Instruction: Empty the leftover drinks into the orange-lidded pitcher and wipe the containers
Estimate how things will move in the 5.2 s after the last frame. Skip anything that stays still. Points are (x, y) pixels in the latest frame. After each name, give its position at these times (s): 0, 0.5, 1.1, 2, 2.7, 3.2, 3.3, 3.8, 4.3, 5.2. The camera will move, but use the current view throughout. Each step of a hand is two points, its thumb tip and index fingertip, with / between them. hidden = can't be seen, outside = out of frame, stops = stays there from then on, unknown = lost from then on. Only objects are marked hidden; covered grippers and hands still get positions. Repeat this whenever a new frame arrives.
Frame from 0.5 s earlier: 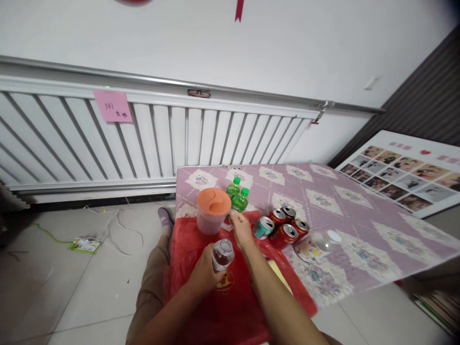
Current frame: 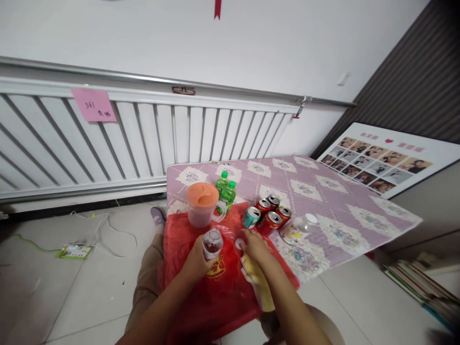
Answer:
white bottle cap: (239, 244) (238, 242) (244, 268) (216, 231) stops
right hand: (240, 241)/(239, 231) (236, 240)/(234, 234) (239, 272)/(240, 254) (211, 235)/(213, 224) (210, 238)/(214, 230) (211, 239)/(219, 219) (212, 239)/(216, 220) (208, 238)/(216, 224) (216, 242)/(217, 227) (213, 239)/(216, 224)

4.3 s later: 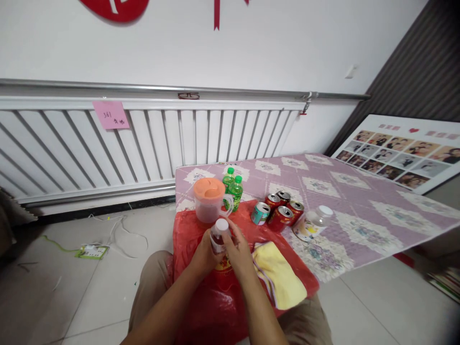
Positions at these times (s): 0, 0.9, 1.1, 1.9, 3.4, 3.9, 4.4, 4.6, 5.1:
clear plastic bottle with white label: (218, 239) (217, 238) (217, 239) (218, 239) (228, 245) (223, 235) (217, 233) (220, 240) (235, 273)
white bottle cap: (221, 224) (221, 224) (222, 224) (219, 225) (224, 224) (223, 216) (215, 213) (222, 220) (243, 263)
yellow cloth: (279, 274) (279, 274) (279, 274) (273, 263) (274, 240) (246, 256) (234, 263) (269, 252) (252, 251)
left hand: (225, 251)/(218, 230) (225, 251)/(219, 230) (225, 252)/(219, 230) (225, 253)/(216, 229) (236, 263)/(224, 234) (234, 255)/(220, 228) (226, 251)/(214, 228) (228, 259)/(217, 230) (233, 295)/(235, 255)
right hand: (224, 231)/(224, 218) (220, 229)/(224, 215) (219, 229)/(221, 217) (260, 261)/(266, 247) (276, 251)/(281, 231) (255, 269)/(253, 246) (246, 278)/(232, 260) (276, 269)/(272, 246) (259, 254)/(238, 238)

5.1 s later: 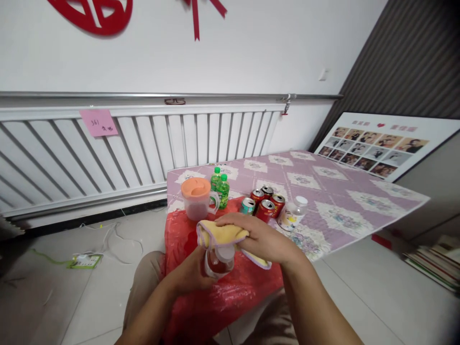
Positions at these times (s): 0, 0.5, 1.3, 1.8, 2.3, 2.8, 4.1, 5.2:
clear plastic bottle with white label: (218, 261) (206, 245) (209, 243) (238, 260) (296, 242) (314, 233) (307, 229) (307, 229)
white bottle cap: (226, 251) (202, 226) (204, 223) (238, 240) (311, 223) (324, 218) (321, 213) (321, 213)
yellow cloth: (229, 237) (231, 246) (254, 256) (256, 263) stops
green bottle cap: (224, 177) (224, 177) (224, 177) (224, 177) (224, 177) (224, 177) (224, 177) (242, 186)
left hand: (217, 280)/(219, 245) (214, 262)/(205, 235) (216, 258)/(204, 236) (241, 282)/(232, 247) (234, 261)/(228, 244) (224, 263)/(219, 251) (184, 231)/(183, 229) (182, 236)/(185, 231)
right hand: (234, 238)/(215, 225) (225, 239)/(219, 223) (245, 264)/(248, 240) (238, 289)/(234, 245) (282, 253)/(293, 253) (302, 239)/(310, 236) (272, 230)/(276, 220) (236, 187)/(237, 180)

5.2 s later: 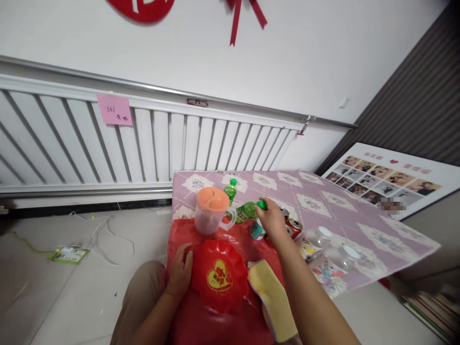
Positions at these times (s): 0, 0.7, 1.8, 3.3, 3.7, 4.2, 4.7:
green plastic bottle: (247, 211) (237, 278) (227, 278) (226, 265) (214, 249) (219, 254) (220, 255)
green bottle cap: (262, 205) (277, 283) (264, 292) (281, 287) (277, 286) (272, 286) (268, 283)
left hand: (190, 251)/(191, 244) (203, 268)/(198, 247) (218, 286)/(225, 259) (222, 281)/(219, 251) (222, 263)/(211, 238) (226, 271)/(216, 246) (225, 274)/(211, 240)
right hand: (256, 205)/(257, 198) (270, 283)/(271, 266) (264, 299)/(258, 277) (274, 290)/(272, 273) (271, 288)/(269, 274) (267, 286)/(269, 273) (263, 284)/(265, 270)

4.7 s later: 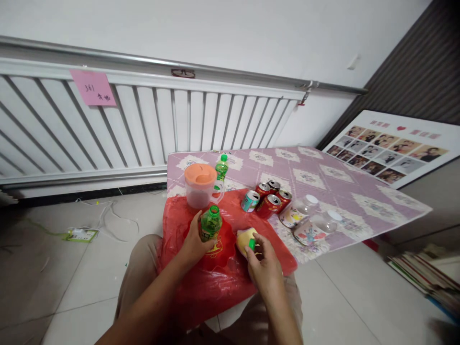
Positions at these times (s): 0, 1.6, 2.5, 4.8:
orange-lidded pitcher: (200, 185) (200, 185) (200, 185) (256, 219)
left hand: (214, 239)/(202, 211) (179, 226)/(181, 220) (180, 227)/(182, 220) (215, 234)/(206, 208)

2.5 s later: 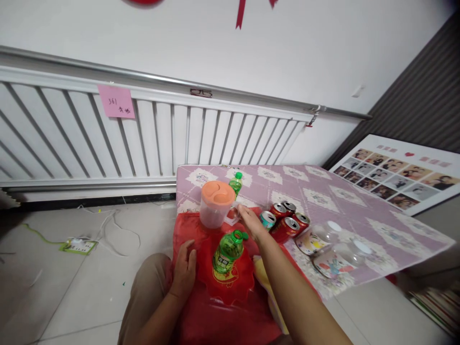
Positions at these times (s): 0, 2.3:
orange-lidded pitcher: (216, 204) (293, 258)
left hand: (193, 250)/(193, 241) (233, 261)/(223, 231)
right hand: (238, 204)/(233, 212) (317, 222)/(331, 240)

